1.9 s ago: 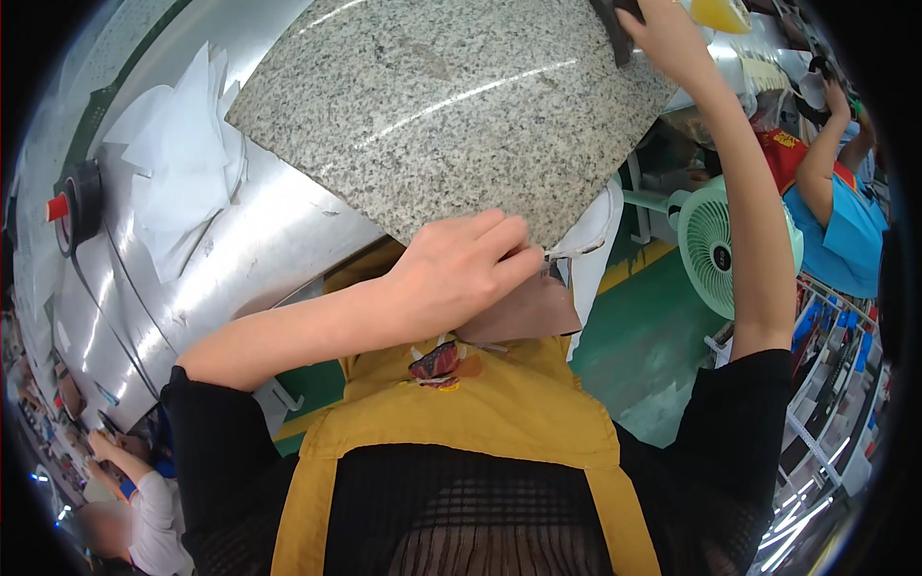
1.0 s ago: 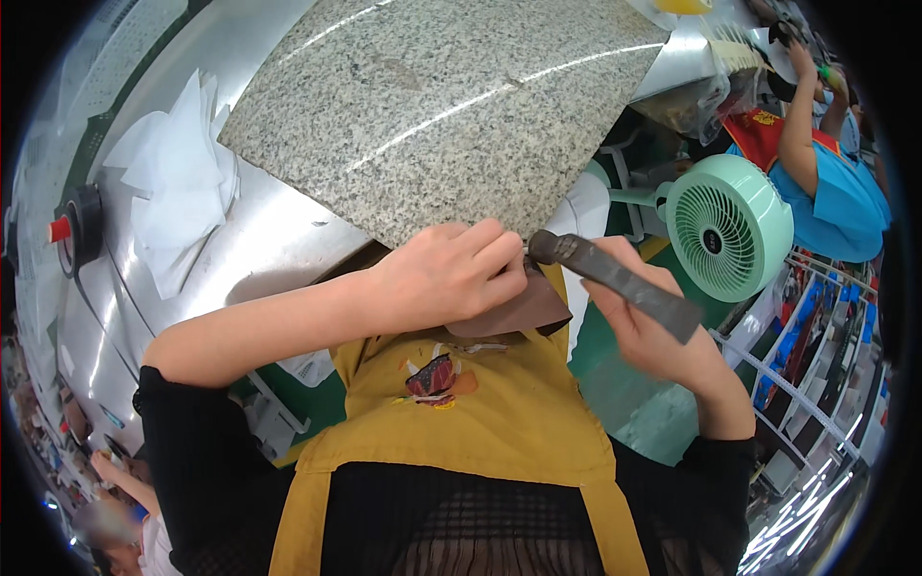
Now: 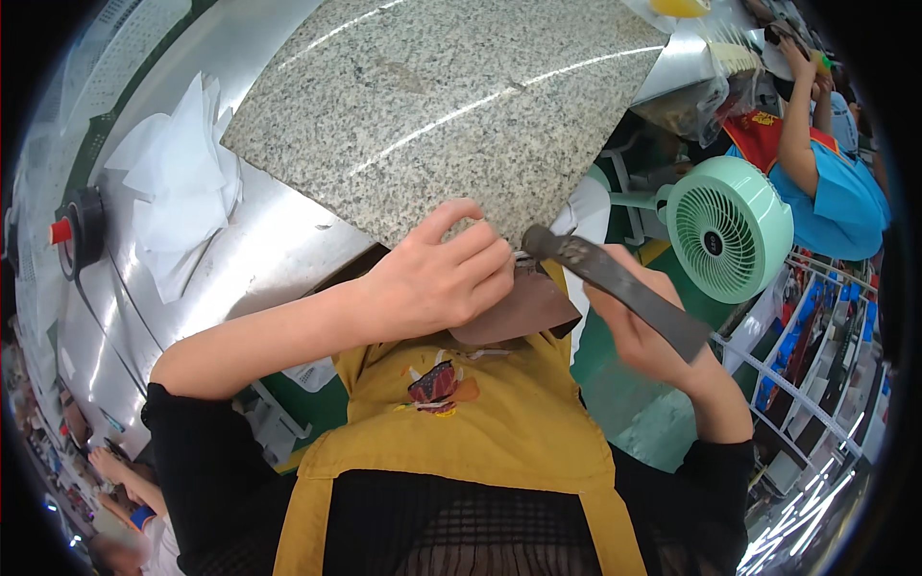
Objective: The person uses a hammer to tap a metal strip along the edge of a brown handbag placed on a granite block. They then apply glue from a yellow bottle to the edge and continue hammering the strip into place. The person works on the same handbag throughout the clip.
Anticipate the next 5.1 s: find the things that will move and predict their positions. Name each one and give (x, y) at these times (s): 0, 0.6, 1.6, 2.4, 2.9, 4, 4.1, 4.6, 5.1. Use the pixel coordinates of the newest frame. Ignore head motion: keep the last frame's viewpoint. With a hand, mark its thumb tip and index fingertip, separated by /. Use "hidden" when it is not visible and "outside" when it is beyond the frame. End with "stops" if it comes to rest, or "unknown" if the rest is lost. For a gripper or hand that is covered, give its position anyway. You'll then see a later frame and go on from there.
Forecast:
dark metal hammer: (619, 282) (594, 310) (566, 326) (562, 319) (569, 300) (613, 293) (595, 309) (588, 311) (570, 329)
brown leather handbag: (513, 308) (505, 309) (494, 314) (485, 313) (488, 309) (515, 303) (510, 313) (503, 311) (499, 315)
left hand: (476, 275)/(503, 261) (466, 277)/(496, 262) (450, 282)/(476, 273) (442, 288)/(463, 273) (434, 295)/(456, 283) (462, 296)/(487, 273) (461, 296)/(486, 274) (449, 297)/(474, 275) (452, 291)/(476, 278)
right hand: (590, 309)/(573, 262) (576, 324)/(555, 283) (561, 326)/(544, 276) (548, 326)/(530, 280) (549, 317)/(527, 280) (573, 319)/(559, 277) (572, 327)/(554, 281) (567, 323)/(548, 279) (559, 331)/(542, 281)

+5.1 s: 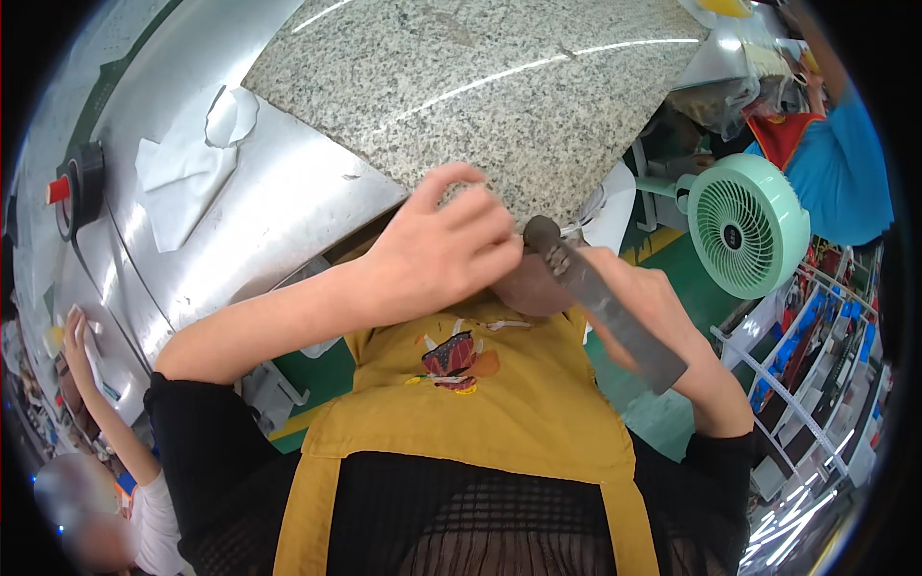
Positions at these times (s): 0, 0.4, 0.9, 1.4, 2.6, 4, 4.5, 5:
dark metal hammer: (602, 304) (595, 309) (574, 321) (641, 283) (588, 315) (641, 264) (628, 286) (597, 313)
left hand: (479, 255)/(506, 243) (469, 259)/(492, 247) (469, 260)/(483, 249) (512, 247)/(524, 236) (474, 259)/(494, 246) (485, 252)/(487, 245) (482, 256)/(504, 242) (482, 260)/(506, 245)
right hand: (590, 305)/(578, 251) (587, 305)/(571, 263) (563, 317)/(542, 266) (609, 288)/(603, 260) (581, 317)/(559, 265) (594, 285)/(588, 254) (597, 291)/(592, 259) (587, 315)/(582, 268)

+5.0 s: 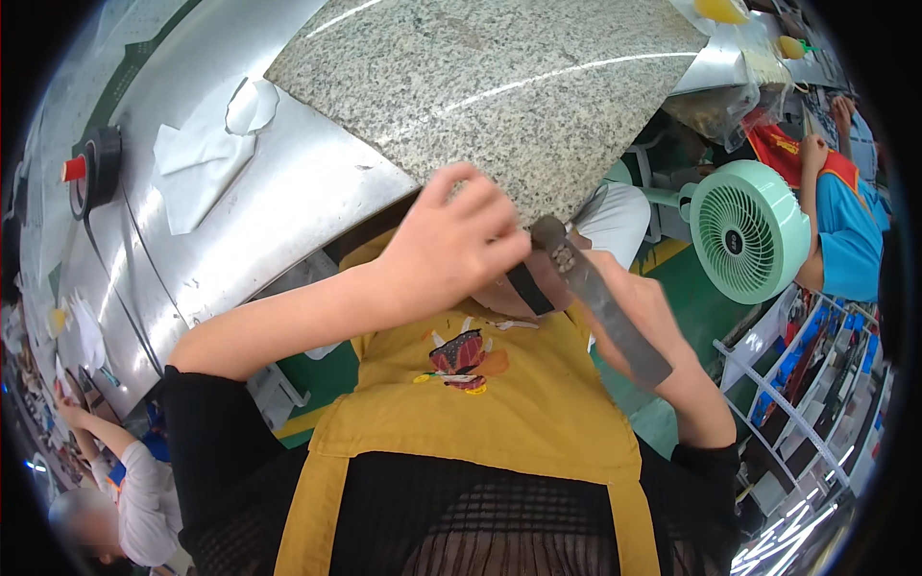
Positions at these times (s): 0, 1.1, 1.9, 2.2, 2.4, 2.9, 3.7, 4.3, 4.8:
dark metal hammer: (599, 302) (609, 306) (643, 277) (631, 275) (616, 294) (593, 295) (598, 296) (643, 266) (629, 281)
left hand: (489, 254)/(512, 239) (475, 264)/(498, 248) (524, 244)/(520, 236) (499, 250)/(518, 233) (494, 254)/(517, 238) (486, 243)/(508, 231) (477, 249)/(495, 235) (491, 250)/(505, 237) (499, 249)/(523, 234)
right hand: (590, 306)/(585, 258) (577, 301)/(567, 263) (615, 280)/(605, 256) (606, 278)/(597, 252) (599, 288)/(589, 252) (585, 296)/(574, 259) (575, 309)/(570, 260) (612, 277)/(602, 251) (605, 283)/(598, 250)

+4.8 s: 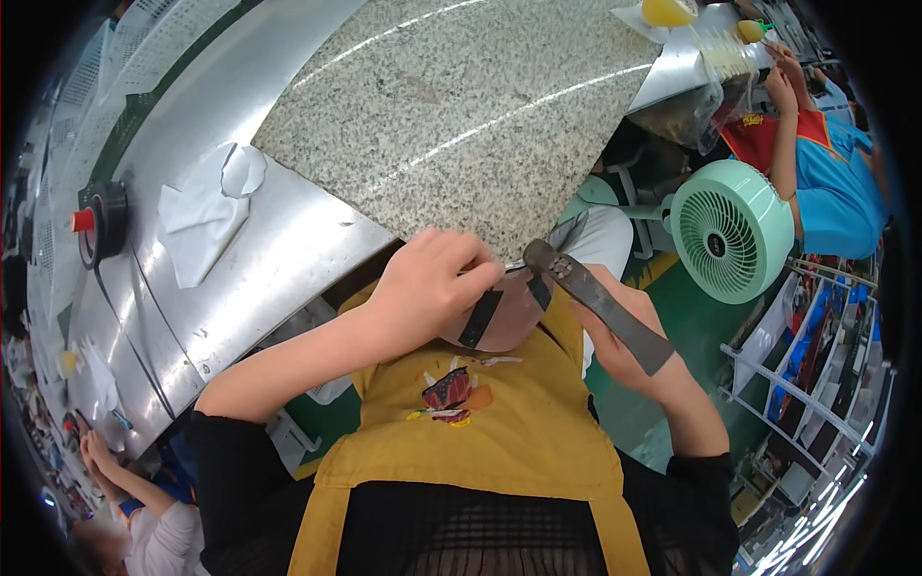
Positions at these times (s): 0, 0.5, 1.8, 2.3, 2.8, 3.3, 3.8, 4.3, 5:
dark metal hammer: (599, 301) (590, 316) (619, 289) (603, 305) (587, 295) (615, 274) (627, 284) (597, 311) (576, 312)
brown leather handbag: (498, 310) (490, 317) (488, 313) (490, 316) (497, 348) (504, 307) (498, 312) (492, 312) (480, 316)
left hand: (477, 285)/(497, 269) (470, 285)/(496, 268) (485, 284)/(494, 274) (486, 292)/(492, 274) (495, 312)/(503, 299) (485, 278)/(504, 258) (482, 283)/(500, 268) (463, 289)/(493, 269) (458, 289)/(474, 274)
right hand: (577, 307)/(567, 276) (568, 312)/(560, 284) (593, 298)/(588, 288) (571, 318)/(566, 284) (551, 309)/(563, 273) (587, 293)/(582, 252) (581, 310)/(575, 266) (568, 320)/(558, 269) (561, 319)/(539, 276)

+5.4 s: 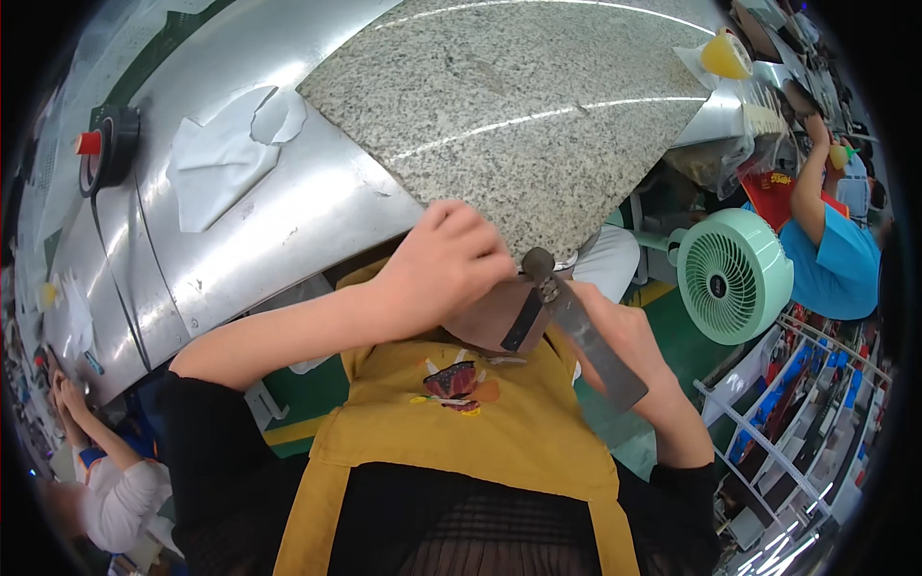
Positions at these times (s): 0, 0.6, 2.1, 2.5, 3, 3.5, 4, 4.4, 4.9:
dark metal hammer: (582, 330) (629, 290) (624, 325) (584, 335) (614, 321) (645, 309) (613, 330) (575, 342) (607, 331)
left hand: (482, 280)/(500, 269) (488, 276)/(496, 267) (486, 297)/(505, 283) (487, 289)/(502, 280) (496, 283)/(510, 274) (487, 296)/(514, 282) (483, 298)/(505, 286) (488, 290)/(504, 281) (502, 282)/(515, 275)
right hand: (568, 331)/(557, 290) (587, 316)/(587, 286) (587, 329)/(585, 293) (568, 322)/(562, 302) (587, 320)/(585, 298) (589, 331)/(581, 291) (580, 333)/(569, 295) (565, 332)/(555, 301) (586, 328)/(583, 309)

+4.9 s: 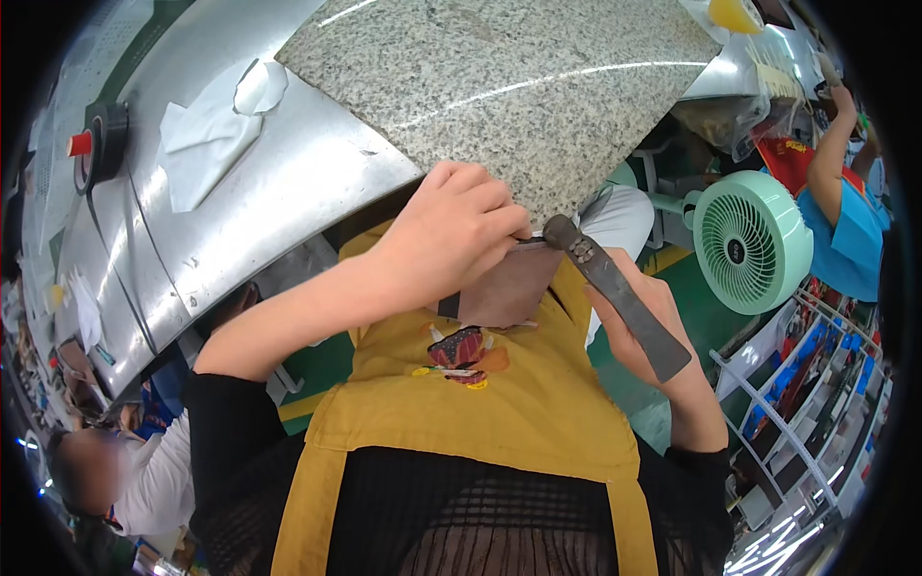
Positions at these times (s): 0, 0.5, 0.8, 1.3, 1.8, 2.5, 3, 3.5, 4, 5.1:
dark metal hammer: (617, 291) (620, 277) (597, 292) (620, 264) (587, 297) (626, 272) (615, 242) (657, 263) stops
brown leather handbag: (501, 287) (499, 284) (493, 287) (498, 287) (482, 325) (491, 322) (500, 289) (506, 273) (504, 278) (504, 281)
left hand: (502, 239)/(515, 231) (482, 255)/(507, 240) (482, 245)/(505, 234) (487, 246)/(504, 237) (477, 287)/(489, 278) (472, 311)/(466, 289) (519, 250)/(515, 233) (508, 231)/(531, 219) (497, 253)/(538, 226) (497, 252)/(520, 232)
right hand: (594, 287)/(590, 267) (592, 288)/(584, 259) (577, 292)/(567, 253) (572, 282)/(576, 255) (532, 303)/(549, 284) (567, 273)/(588, 254) (571, 231)/(592, 217) (615, 266)/(620, 230) (615, 268)/(612, 237) (606, 267)/(603, 234)

